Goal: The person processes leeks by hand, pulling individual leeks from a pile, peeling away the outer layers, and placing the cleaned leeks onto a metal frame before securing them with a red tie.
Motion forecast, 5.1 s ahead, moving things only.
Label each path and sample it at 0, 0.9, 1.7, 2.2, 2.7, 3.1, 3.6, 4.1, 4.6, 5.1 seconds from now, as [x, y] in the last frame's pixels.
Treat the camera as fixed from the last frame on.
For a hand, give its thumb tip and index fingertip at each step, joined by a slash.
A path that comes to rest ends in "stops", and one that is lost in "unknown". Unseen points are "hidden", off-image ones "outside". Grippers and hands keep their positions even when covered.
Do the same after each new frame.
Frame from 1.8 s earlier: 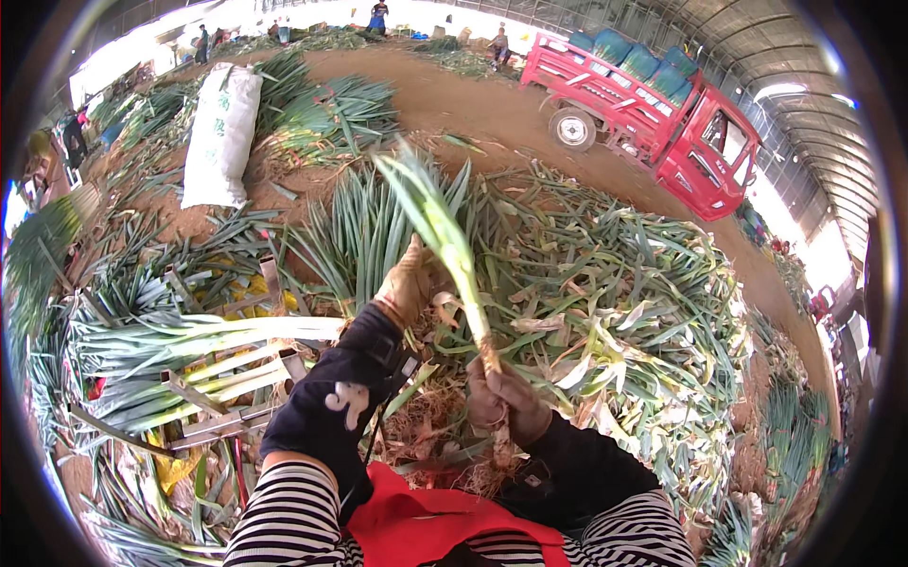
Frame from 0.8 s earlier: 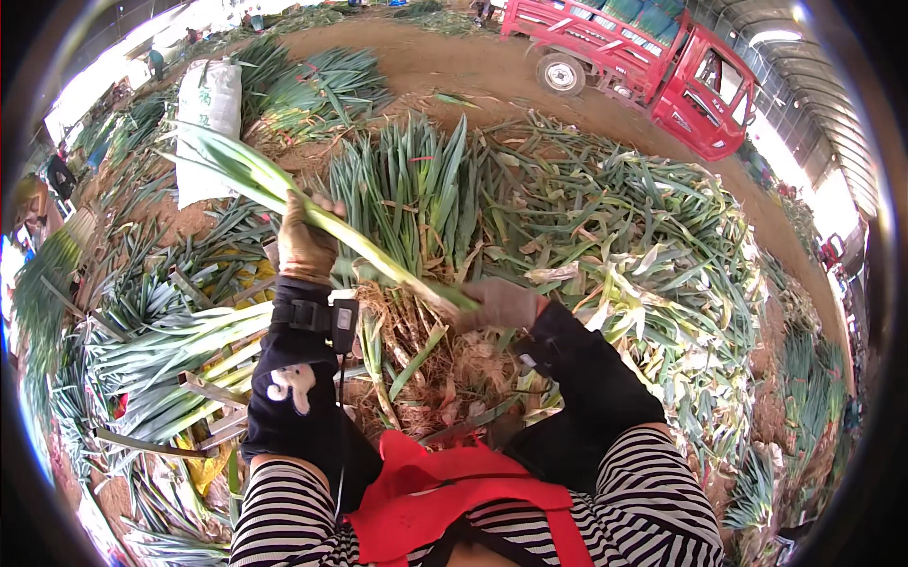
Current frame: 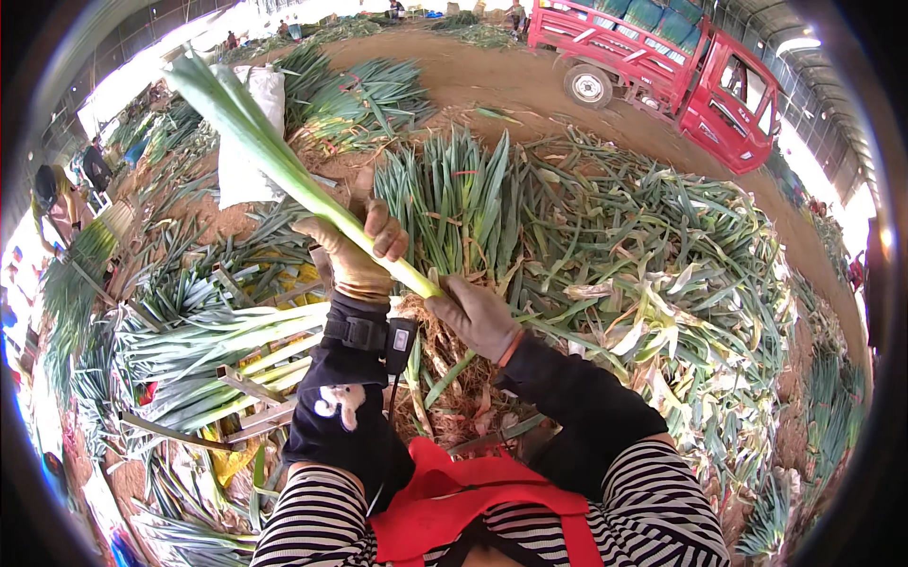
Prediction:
large leek with long white stalk: [348, 227] [356, 234] [376, 226] [331, 258] [289, 255] [305, 255] [282, 262] [259, 315] [305, 307] [305, 307]
long outer leek leaf: hidden hidden [398, 161] [406, 245] [647, 224] hidden hidden hidden hidden hidden
left hand: [289, 236]/[370, 176] [338, 217]/[357, 193] [360, 210]/[387, 188] [244, 220]/[283, 212] [206, 246]/[228, 228] [251, 226]/[261, 231] [269, 225]/[268, 227] [233, 285]/[247, 286] [248, 246]/[254, 239] [247, 268]/[255, 257]
right hand: [431, 309]/[438, 291] [446, 280]/[457, 284] [483, 264]/[478, 268] [529, 252]/[514, 268] [713, 221]/[718, 223] [496, 275]/[516, 224] [423, 310]/[432, 295] [404, 304]/[405, 289] [470, 315]/[473, 312] [468, 332]/[482, 319]

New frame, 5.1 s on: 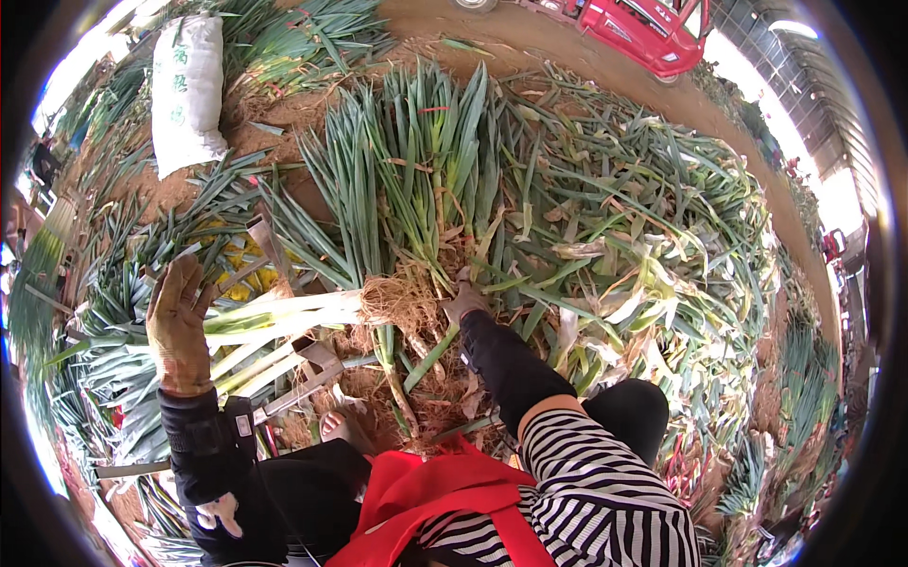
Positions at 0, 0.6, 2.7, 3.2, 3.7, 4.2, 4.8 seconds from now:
thin scraggly leek: [443, 269] [593, 186] hidden hidden hidden hidden hidden
leek with green leaves and roots: hidden hidden [430, 233] [501, 178] [574, 216] [483, 243] [443, 178]
left hand: [169, 276]/[179, 256] [251, 222]/[264, 211] [238, 284]/[256, 276] [298, 264]/[309, 266] [420, 234]/[420, 227] [415, 156]/[462, 156] [452, 203]/[473, 189]
right hand: [450, 297]/[465, 279] [642, 231]/[643, 226] [434, 303]/[446, 296] [518, 228]/[504, 221] [581, 279]/[570, 248] [521, 363]/[531, 326] [494, 257]/[512, 234]

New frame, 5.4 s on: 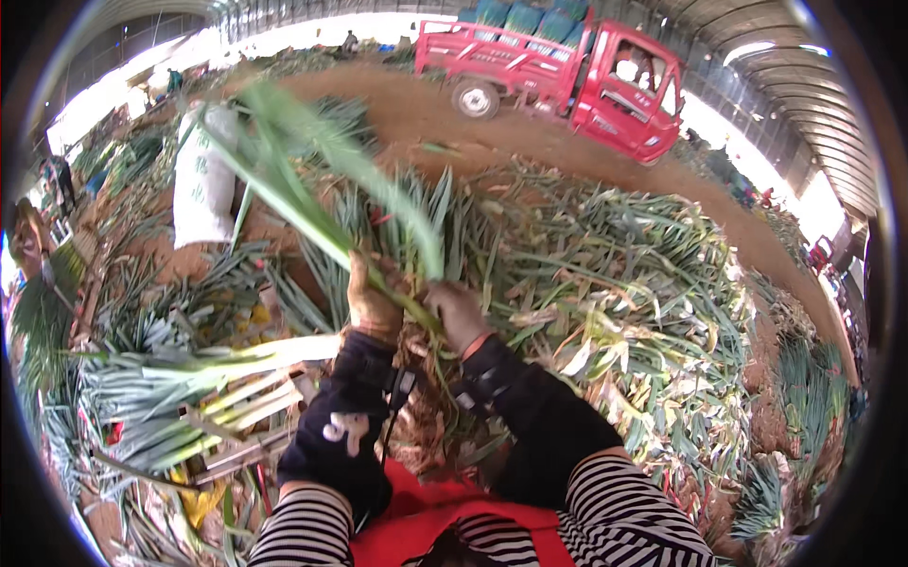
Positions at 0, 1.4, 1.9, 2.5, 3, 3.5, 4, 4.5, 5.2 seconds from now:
leek with green leaves and roots: [355, 262] [339, 273] [351, 268] [331, 264] [254, 287] [291, 263] [299, 273] [307, 284] [255, 280]
left hand: [344, 256]/[373, 241] [316, 255]/[356, 230] [385, 262]/[393, 249] [332, 244]/[364, 236] [204, 258]/[240, 253] [269, 252]/[282, 237] [279, 257]/[293, 251] [287, 256]/[291, 261] [298, 280]/[307, 278]
right hand: [429, 292]/[426, 287] [400, 332]/[386, 338] [417, 312]/[429, 319] [474, 284]/[458, 294] [556, 283]/[578, 284] [406, 332]/[418, 308] [423, 313]/[432, 312] [474, 267]/[454, 276] [390, 320]/[397, 307]

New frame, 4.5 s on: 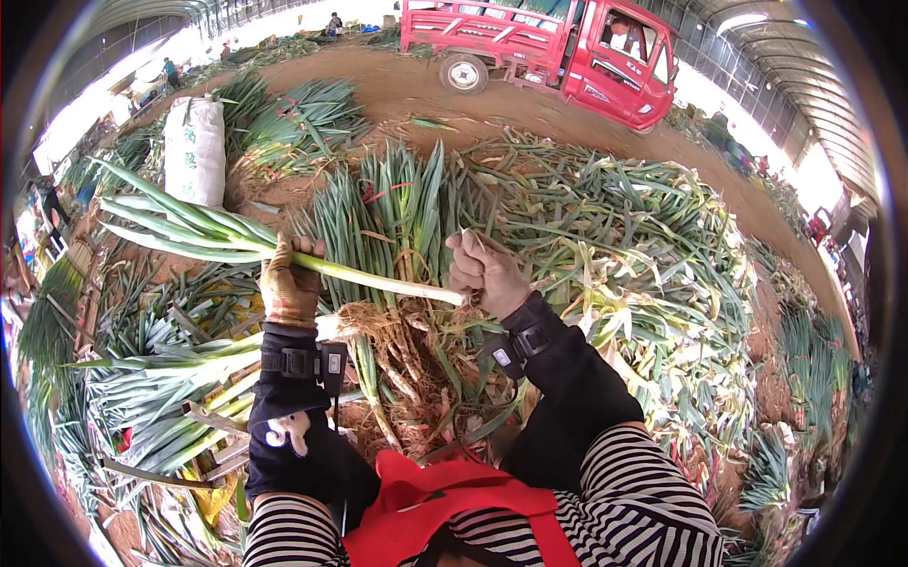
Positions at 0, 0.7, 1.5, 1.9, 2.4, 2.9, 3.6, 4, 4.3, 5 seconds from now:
leek with green leaves and roots: [305, 262] [253, 262] [244, 351] stops
leek with curved stalk: hidden hidden hidden [389, 283] [384, 287] [388, 314] [409, 317] [407, 308] [414, 300] [432, 245]
left hand: [281, 235]/[286, 239] [293, 257]/[303, 256] [306, 328]/[296, 313] [303, 346]/[294, 329] [323, 340]/[313, 324] [315, 353]/[306, 331] [303, 360]/[293, 340] [331, 345]/[317, 329] [371, 339]/[355, 322] [376, 303]/[373, 295]
right hand: [475, 234]/[455, 244] [391, 293]/[397, 279] [452, 290]/[458, 284] [415, 313]/[433, 306] [408, 321]/[399, 311] [426, 358]/[430, 363] [461, 333]/[479, 331] [435, 357]/[443, 347] [438, 369]/[438, 359] [465, 284]/[466, 295]

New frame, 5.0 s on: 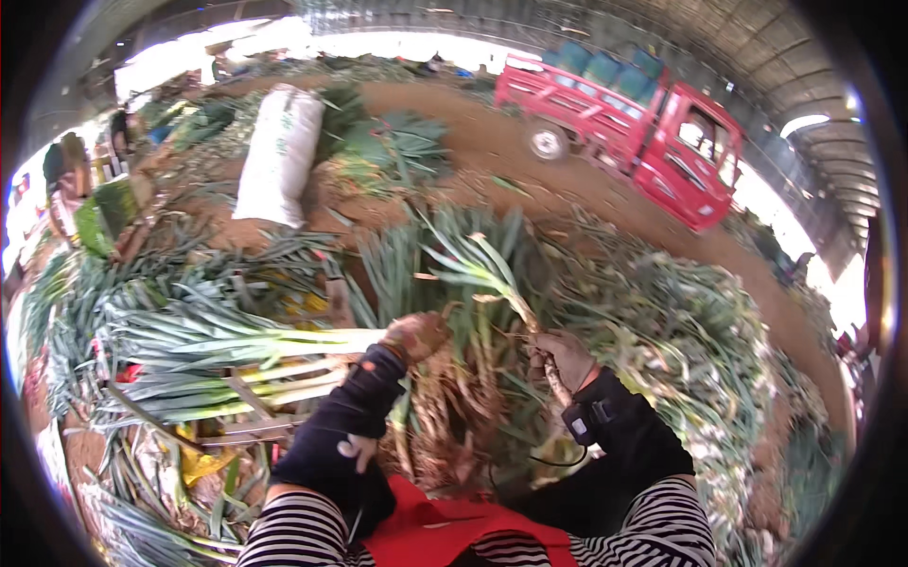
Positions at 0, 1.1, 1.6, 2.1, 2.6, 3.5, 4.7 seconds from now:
leek with curved stalk: [515, 301] [495, 304] [400, 255] [388, 287] [406, 277] [429, 288] [345, 287]
left hand: [445, 338]/[442, 331] [485, 284]/[490, 281] [382, 233]/[400, 230] [324, 245]/[410, 220] [385, 247]/[411, 243] [397, 262]/[442, 276] [323, 244]/[352, 229]
right hand: [533, 342]/[530, 351] [506, 347]/[505, 335] [546, 409]/[549, 406] [492, 366]/[485, 352] [468, 350]/[486, 330] [467, 335]/[462, 340] [572, 323]/[559, 332]

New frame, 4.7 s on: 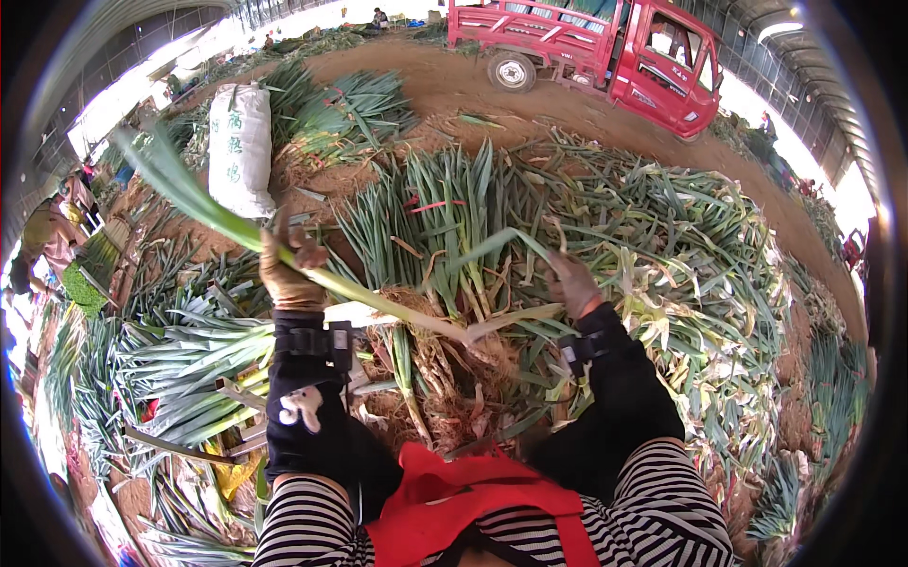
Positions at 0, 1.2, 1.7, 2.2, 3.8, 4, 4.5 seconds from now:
leek with curved stalk: [305, 266] [308, 264] [364, 262] [356, 268] [295, 289] [278, 296] [277, 281]
left hand: [263, 233]/[292, 208] [256, 247]/[297, 206] [341, 247]/[384, 217] [318, 245]/[373, 214] [256, 247]/[270, 248] [225, 259]/[236, 268] [227, 252]/[241, 252]
right hand: [555, 251]/[544, 263] [421, 299]/[429, 288] [399, 297]/[404, 296] [410, 302]/[405, 302] [438, 326]/[418, 347] [471, 353]/[454, 344] [484, 283]/[492, 279]

